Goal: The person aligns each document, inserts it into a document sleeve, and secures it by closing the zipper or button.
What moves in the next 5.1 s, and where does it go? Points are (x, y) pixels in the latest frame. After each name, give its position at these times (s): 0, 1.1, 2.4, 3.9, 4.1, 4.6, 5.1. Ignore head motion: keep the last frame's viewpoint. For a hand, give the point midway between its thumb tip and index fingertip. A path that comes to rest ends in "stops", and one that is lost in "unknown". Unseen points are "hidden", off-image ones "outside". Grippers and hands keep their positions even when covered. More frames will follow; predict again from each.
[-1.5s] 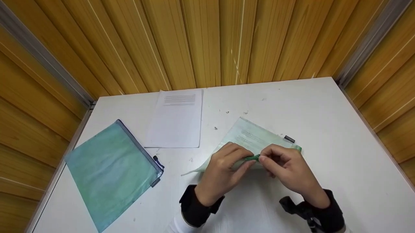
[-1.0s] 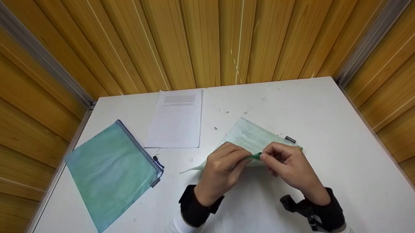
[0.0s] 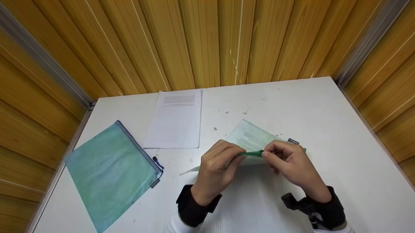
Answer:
clear mesh pouch with green zipper: (249, 148) (248, 149) (244, 151) (241, 151) stops
left hand: (251, 156) (248, 154) (240, 151) (231, 147) (231, 147) (226, 145) (226, 146)
right hand: (267, 158) (272, 155) (273, 153) (275, 151) (275, 152) (277, 150) (278, 150)

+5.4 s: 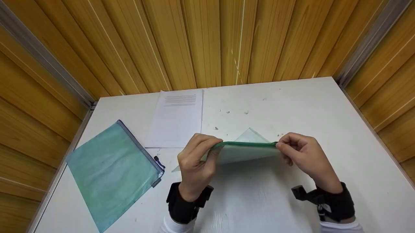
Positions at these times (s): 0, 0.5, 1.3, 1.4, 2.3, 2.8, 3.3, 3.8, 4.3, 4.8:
left hand: (227, 145) (224, 144) (223, 143) (223, 143) (215, 142) (213, 140) (212, 141) (212, 140) (208, 140) (207, 139)
right hand: (281, 149) (283, 148) (288, 143) (288, 143) (293, 140) (293, 140) (295, 140) (297, 139) (300, 139) (301, 138)

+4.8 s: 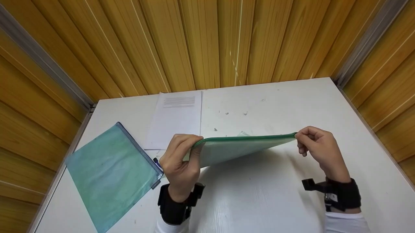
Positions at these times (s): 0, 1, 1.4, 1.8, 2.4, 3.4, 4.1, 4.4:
left hand: (205, 140) (203, 140) (203, 140) (203, 140) (209, 142) (220, 146) (220, 146) unknown
right hand: (300, 139) (304, 138) (304, 138) (304, 138) (304, 139) (281, 147) (266, 159) unknown

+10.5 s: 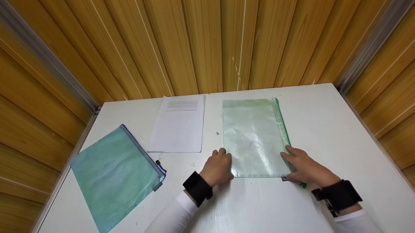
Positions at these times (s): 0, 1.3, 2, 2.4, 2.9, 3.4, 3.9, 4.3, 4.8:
clear mesh pouch with green zipper: (255, 136) (255, 126) stops
left hand: (233, 172) (232, 161) (203, 156) (172, 154) (158, 161) (163, 171) (164, 171) (163, 171) (165, 167)
right hand: (287, 169) (288, 156) (261, 149) (228, 156) (192, 169) (177, 173) (174, 180) (172, 179) (168, 167)

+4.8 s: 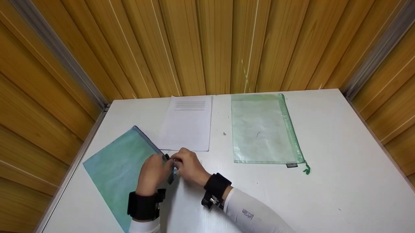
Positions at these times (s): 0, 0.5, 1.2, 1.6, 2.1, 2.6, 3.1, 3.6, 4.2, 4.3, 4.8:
teal mesh pouch with blue zipper: (127, 178) (146, 162) (183, 150) (200, 146) (214, 147) (216, 147) (218, 146) (218, 149) (222, 151) (223, 151) (225, 153)
left hand: (172, 164) (186, 163) (204, 154) (212, 152) (230, 150) (242, 149) (241, 149) (241, 153) (245, 154) stops
right hand: (176, 164) (184, 150) (211, 147) (224, 148) (240, 151) (245, 151) (250, 152) (249, 155) (249, 158) stops

